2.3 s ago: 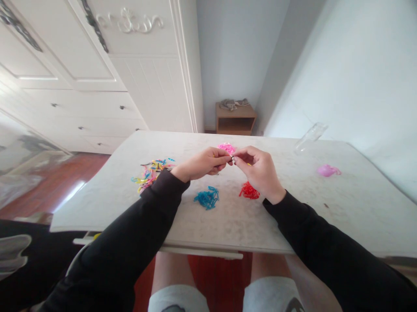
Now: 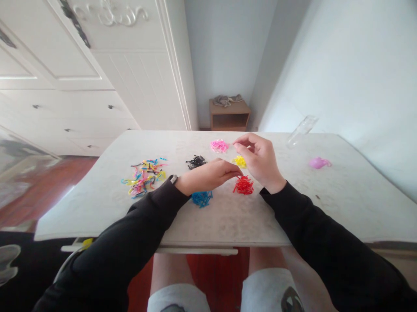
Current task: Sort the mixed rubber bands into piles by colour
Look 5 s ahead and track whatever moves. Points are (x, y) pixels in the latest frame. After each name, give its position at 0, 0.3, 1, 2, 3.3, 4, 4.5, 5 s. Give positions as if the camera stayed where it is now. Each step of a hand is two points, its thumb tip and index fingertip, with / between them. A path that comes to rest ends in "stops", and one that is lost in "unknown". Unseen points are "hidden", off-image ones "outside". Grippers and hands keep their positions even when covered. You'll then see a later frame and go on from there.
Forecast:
small bunch of mixed rubber bands: hidden hidden hidden (219, 163) (210, 172) (211, 164) hidden hidden
black rubber band: hidden hidden hidden hidden hidden (210, 164) (199, 151) hidden
yellow rubber band: hidden hidden hidden hidden hidden (224, 154) (236, 152) (243, 157)
right hand: (236, 144)/(234, 147) (236, 144)/(235, 149) (234, 148)/(234, 155) (219, 161)/(221, 164) (214, 166)/(213, 169) (227, 149)/(232, 154) (236, 148)/(241, 153) (247, 153)/(248, 156)

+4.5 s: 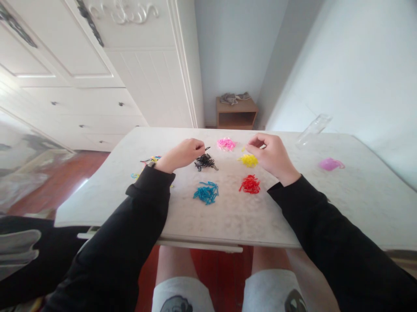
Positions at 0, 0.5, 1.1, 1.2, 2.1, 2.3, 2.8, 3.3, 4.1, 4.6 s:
black rubber band: hidden hidden hidden hidden hidden hidden hidden (228, 159) (226, 156) (212, 150)
left hand: (208, 153)/(198, 155) (216, 144)/(212, 155) (223, 139)/(230, 158) (225, 140)/(231, 159) (227, 154)/(227, 162) (226, 161)/(226, 163) (229, 174)/(228, 167) (227, 169)/(231, 170) (229, 156)/(226, 165) (215, 149)/(211, 156)
right hand: (244, 146)/(248, 151) (254, 152)/(255, 155) (221, 164)/(224, 164) (220, 166)/(224, 166) (223, 154)/(227, 162) (223, 158)/(224, 160) (224, 170)/(222, 171) (232, 158)/(232, 161) (233, 158)/(232, 162) (232, 157)/(227, 155)

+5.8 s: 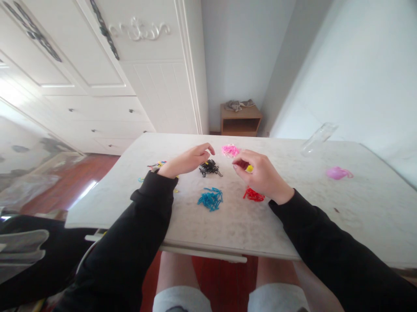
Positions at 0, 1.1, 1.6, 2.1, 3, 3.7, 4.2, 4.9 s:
yellow rubber band: hidden (233, 159) (255, 160) (258, 163) hidden hidden hidden hidden
left hand: (210, 156)/(215, 157) (224, 165)/(229, 163) (221, 175)/(231, 166) (225, 168)/(230, 162) (230, 161)/(236, 164) (229, 170)/(238, 165) (234, 168)/(239, 167) (227, 162)/(234, 164)
right hand: (237, 166)/(235, 170) (237, 163)/(236, 168) (258, 158)/(257, 161) (261, 159)/(262, 164) (228, 164)/(225, 166) (263, 159)/(260, 162) (233, 170)/(232, 171) (247, 154)/(247, 157)

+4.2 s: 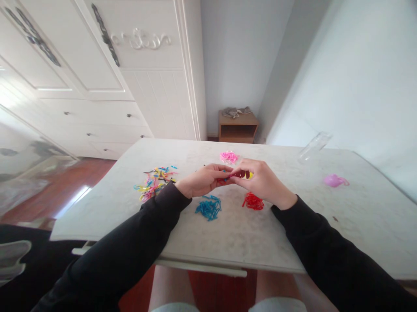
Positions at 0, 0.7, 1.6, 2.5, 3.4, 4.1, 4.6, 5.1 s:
small bunch of mixed rubber bands: (225, 175) (223, 175) (225, 173) (226, 176) (227, 179) (218, 167) (217, 166) (222, 171)
red rubber band: hidden hidden hidden hidden (234, 179) (247, 170) (260, 201) hidden
left hand: (233, 176)/(238, 174) (225, 169)/(233, 172) (231, 176)/(238, 170) (230, 176)/(237, 174) (228, 178)/(237, 177) (219, 165)/(227, 163) (217, 163)/(224, 160) (224, 168)/(229, 166)
right hand: (232, 178)/(231, 179) (246, 162)/(246, 165) (233, 175)/(231, 177) (234, 177)/(234, 179) (239, 180)/(238, 186) (253, 172)/(252, 175) (267, 201)/(265, 203) (228, 184)/(227, 182)

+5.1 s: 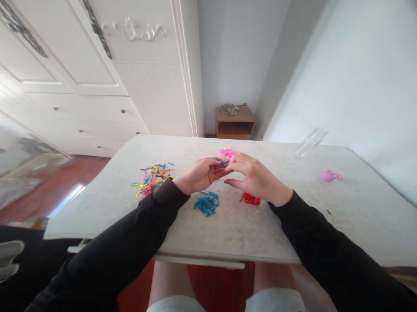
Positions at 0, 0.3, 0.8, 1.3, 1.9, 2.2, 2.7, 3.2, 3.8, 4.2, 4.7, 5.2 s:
small bunch of mixed rubber bands: (220, 167) (221, 164) (222, 166) (224, 169) (214, 198) hidden hidden hidden hidden hidden hidden hidden
red rubber band: (212, 176) (216, 173) (223, 167) (232, 160) (246, 154) (248, 157) (255, 191) (254, 192) hidden hidden hidden hidden
small bunch of pink and red rubber bands: hidden hidden hidden hidden hidden hidden hidden hidden hidden hidden (148, 187) (140, 182)
left hand: (222, 164)/(227, 162) (225, 168)/(228, 167) (226, 171)/(230, 170) (225, 168)/(231, 170) (211, 199)/(219, 195) (213, 210)/(220, 204) (216, 209)/(221, 196) (214, 208)/(220, 197) (214, 209)/(220, 198) (210, 202)/(213, 195) (150, 193)/(144, 192) (147, 182)/(140, 183)
right hand: (226, 180)/(225, 177) (222, 178)/(217, 179) (225, 175)/(224, 180) (233, 160)/(234, 163) (246, 155)/(247, 157) (248, 160)/(248, 161) (258, 197)/(257, 194) (257, 195)/(259, 195) (245, 203)/(247, 203) (245, 193)/(246, 194) (247, 187)/(247, 189) (246, 187)/(247, 190)

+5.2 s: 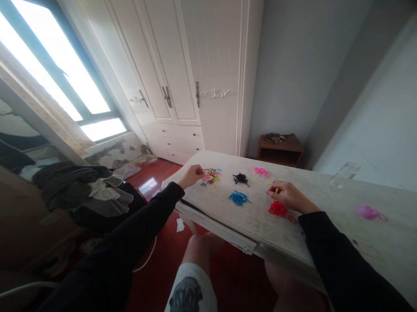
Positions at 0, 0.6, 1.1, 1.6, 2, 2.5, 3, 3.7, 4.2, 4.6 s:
small bunch of pink and red rubber bands: (203, 174) (202, 172) (204, 176) (200, 166) (200, 166) (227, 163) (259, 176) (263, 180) (260, 177) (257, 175)
left hand: (206, 175)/(202, 175) (204, 172)/(206, 173) (206, 178)/(207, 178) (203, 166)/(203, 166) (203, 164)/(200, 164) (232, 157)/(228, 160) (266, 174)/(259, 181) (268, 176)/(264, 185) (266, 175)/(261, 182) (264, 172)/(261, 177)
right hand: (267, 192)/(269, 197) (267, 194)/(269, 198) (267, 195)/(269, 199) (267, 195)/(269, 199) (267, 195)/(269, 199) (267, 191)/(270, 196) (269, 177)/(266, 174) (272, 179)/(275, 184) (286, 205)/(286, 205) (288, 214)/(292, 216)

